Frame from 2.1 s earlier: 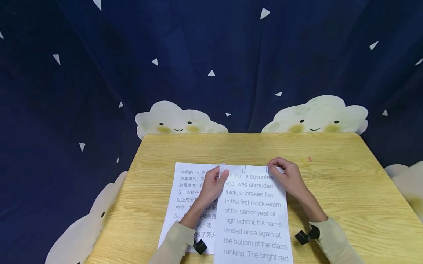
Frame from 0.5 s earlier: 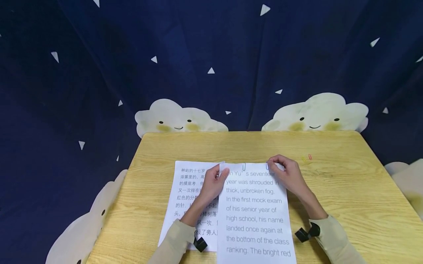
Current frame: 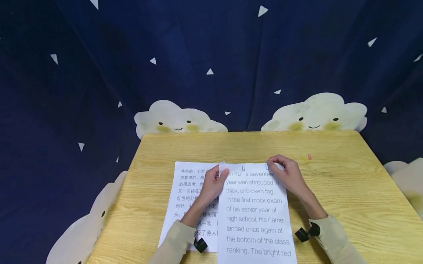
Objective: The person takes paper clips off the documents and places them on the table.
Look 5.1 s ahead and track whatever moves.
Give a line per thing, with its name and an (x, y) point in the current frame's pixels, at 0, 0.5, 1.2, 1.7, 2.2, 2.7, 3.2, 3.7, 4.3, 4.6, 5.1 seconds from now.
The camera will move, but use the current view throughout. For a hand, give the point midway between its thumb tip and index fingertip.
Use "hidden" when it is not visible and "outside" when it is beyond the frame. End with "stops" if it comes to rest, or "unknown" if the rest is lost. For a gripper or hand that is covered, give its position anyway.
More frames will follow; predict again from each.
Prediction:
blue paper clip: (267, 166) (267, 166) (267, 166) (267, 166) (267, 166) (267, 166) (267, 165) (268, 164) (271, 162) (276, 160) (282, 158)
right hand: (270, 163) (269, 162) (269, 162) (269, 162) (269, 162) (270, 162) (270, 162) (271, 161) (275, 159) (279, 157) (285, 155)

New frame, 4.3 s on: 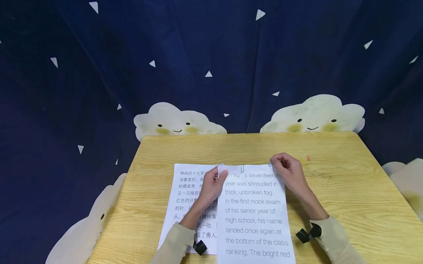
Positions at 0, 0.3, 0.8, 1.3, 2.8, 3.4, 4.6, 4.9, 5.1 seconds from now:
blue paper clip: (270, 163) (274, 161) (281, 159) (285, 158) (294, 159) (295, 159) (301, 161) stops
right hand: (274, 160) (277, 158) (283, 157) (288, 155) (296, 157) (297, 157) (302, 158) stops

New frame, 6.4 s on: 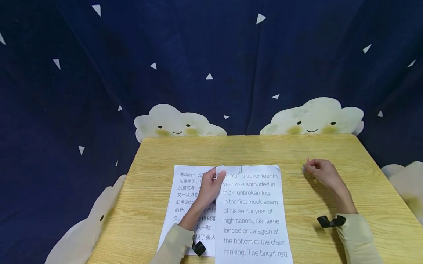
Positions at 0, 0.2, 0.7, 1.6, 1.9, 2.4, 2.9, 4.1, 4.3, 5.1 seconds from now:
right hand: (307, 167) (307, 167) (308, 169) (308, 170) (309, 171) (307, 172) (307, 172) (295, 160) (290, 160) (277, 164)

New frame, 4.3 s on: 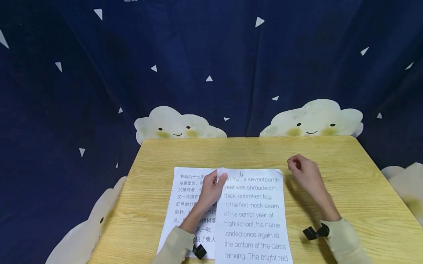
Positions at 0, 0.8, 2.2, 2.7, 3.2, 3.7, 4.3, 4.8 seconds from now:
white document with English text: (253, 218) (254, 219) (257, 221) (258, 223) stops
green paper clip: (242, 173) (242, 173) (248, 178) (251, 181) stops
left hand: (230, 174) (232, 176) (236, 178) (239, 181) stops
right hand: (290, 162) (277, 165) (258, 177) stops

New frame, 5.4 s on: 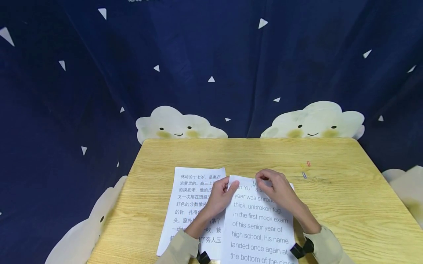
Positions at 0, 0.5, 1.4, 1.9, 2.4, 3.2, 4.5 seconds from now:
green paper clip: (254, 183) (254, 182) (258, 179) (257, 178) (261, 175) (280, 168) (291, 165)
left hand: (242, 183) (242, 183) (242, 183) (241, 182) (239, 181) (235, 177) (235, 177)
right hand: (258, 180) (258, 179) (262, 176) (261, 177) (265, 173) (283, 168) (294, 164)

